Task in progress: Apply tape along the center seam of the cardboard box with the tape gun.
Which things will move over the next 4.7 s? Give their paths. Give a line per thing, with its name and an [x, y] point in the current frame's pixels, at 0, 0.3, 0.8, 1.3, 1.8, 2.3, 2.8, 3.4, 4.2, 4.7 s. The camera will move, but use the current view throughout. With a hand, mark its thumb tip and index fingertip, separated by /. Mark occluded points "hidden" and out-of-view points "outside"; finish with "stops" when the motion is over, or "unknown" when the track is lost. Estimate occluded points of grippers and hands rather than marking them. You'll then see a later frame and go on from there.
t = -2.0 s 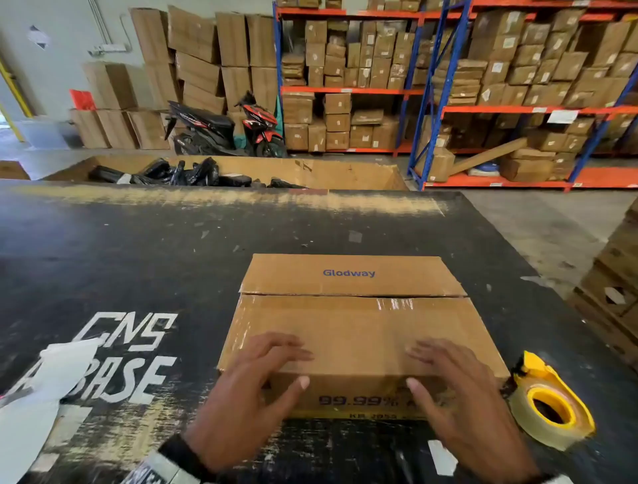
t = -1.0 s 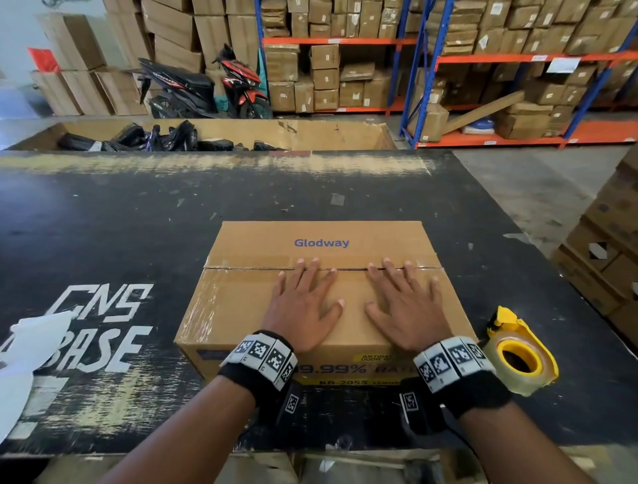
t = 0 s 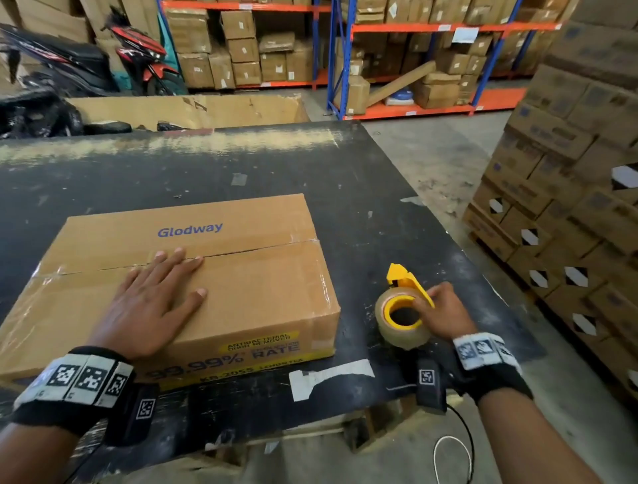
yellow tape gun with clear tape roll: [405, 307] [374, 231] [212, 216] [47, 216] [6, 231] outside outside outside [234, 210] [261, 208]
left hand: [200, 289]/[198, 256] [203, 288]/[201, 256] [201, 290]/[190, 250] [66, 305]/[79, 268] [14, 232]/[39, 226] outside [47, 284]/[43, 280] [44, 296]/[44, 254] [77, 282]/[78, 246] [223, 276]/[198, 237]
right hand: [410, 301]/[427, 299] [377, 230]/[386, 198] [228, 228]/[232, 200] [99, 231]/[102, 202] [75, 245]/[72, 214] [33, 250]/[38, 207] [36, 251]/[50, 214] [33, 255]/[20, 220] [259, 229]/[221, 199] [261, 226]/[225, 208]

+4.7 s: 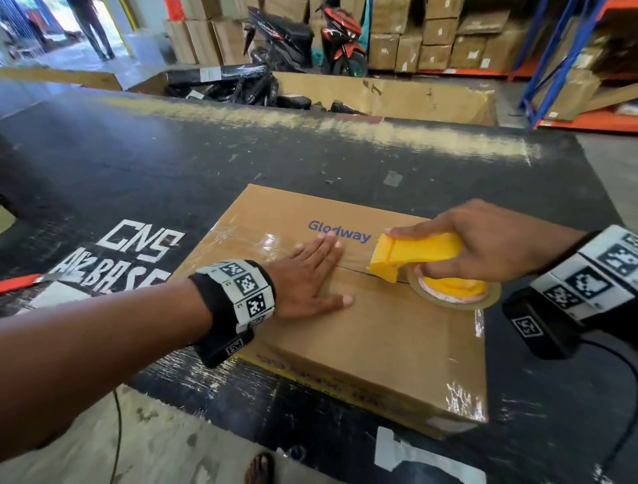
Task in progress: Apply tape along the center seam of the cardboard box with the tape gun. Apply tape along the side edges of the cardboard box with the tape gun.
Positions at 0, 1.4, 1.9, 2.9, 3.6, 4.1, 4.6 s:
yellow tape gun with clear tape roll: [434, 261] outside [630, 352] [473, 287] [464, 288] outside outside
left hand: [351, 299]/[340, 243] [525, 323]/[522, 315] [565, 264]/[600, 248] [464, 222]/[477, 219] [452, 242]/[478, 231] [454, 258]/[478, 230] [455, 258]/[482, 230]
right hand: [417, 268]/[382, 230] outside [592, 359]/outside [438, 276]/[517, 236] [439, 275]/[508, 244] outside [443, 482]/[487, 447]

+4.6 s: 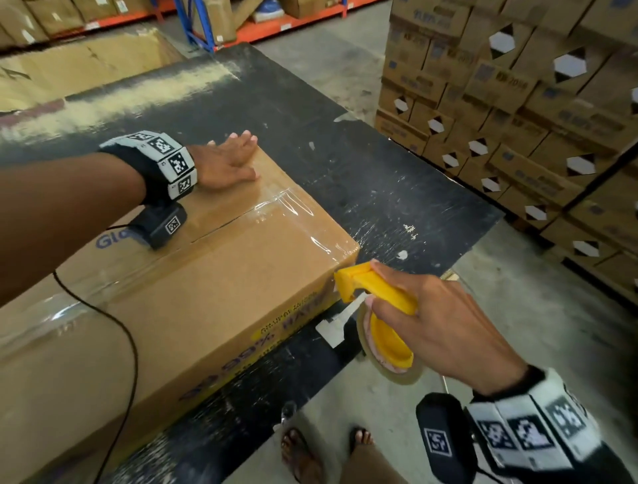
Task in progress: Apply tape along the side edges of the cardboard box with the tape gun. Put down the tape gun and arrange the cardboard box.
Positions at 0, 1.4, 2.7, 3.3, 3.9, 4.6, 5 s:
yellow tape gun with clear tape roll: [384, 314] [488, 401] outside outside outside outside [320, 418]
left hand: [256, 172]/[254, 138] [370, 294]/[376, 263] outside/[19, 251] outside outside outside/[44, 448] [171, 428]/[178, 369]
right hand: [371, 295]/[370, 256] [458, 429]/[486, 325] outside outside outside outside [325, 436]/[319, 348]

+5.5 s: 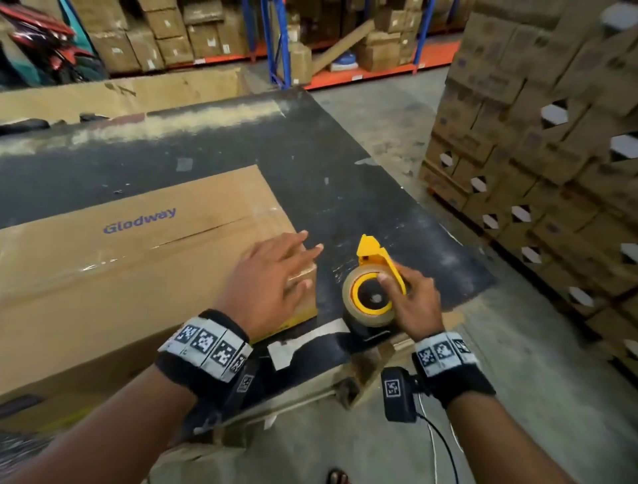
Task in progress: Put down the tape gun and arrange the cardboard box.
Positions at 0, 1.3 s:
yellow tape gun with clear tape roll: [374, 282] [338, 300]
left hand: [308, 282]/[319, 247] outside
right hand: [383, 275]/[383, 262] [235, 283]/[249, 255]

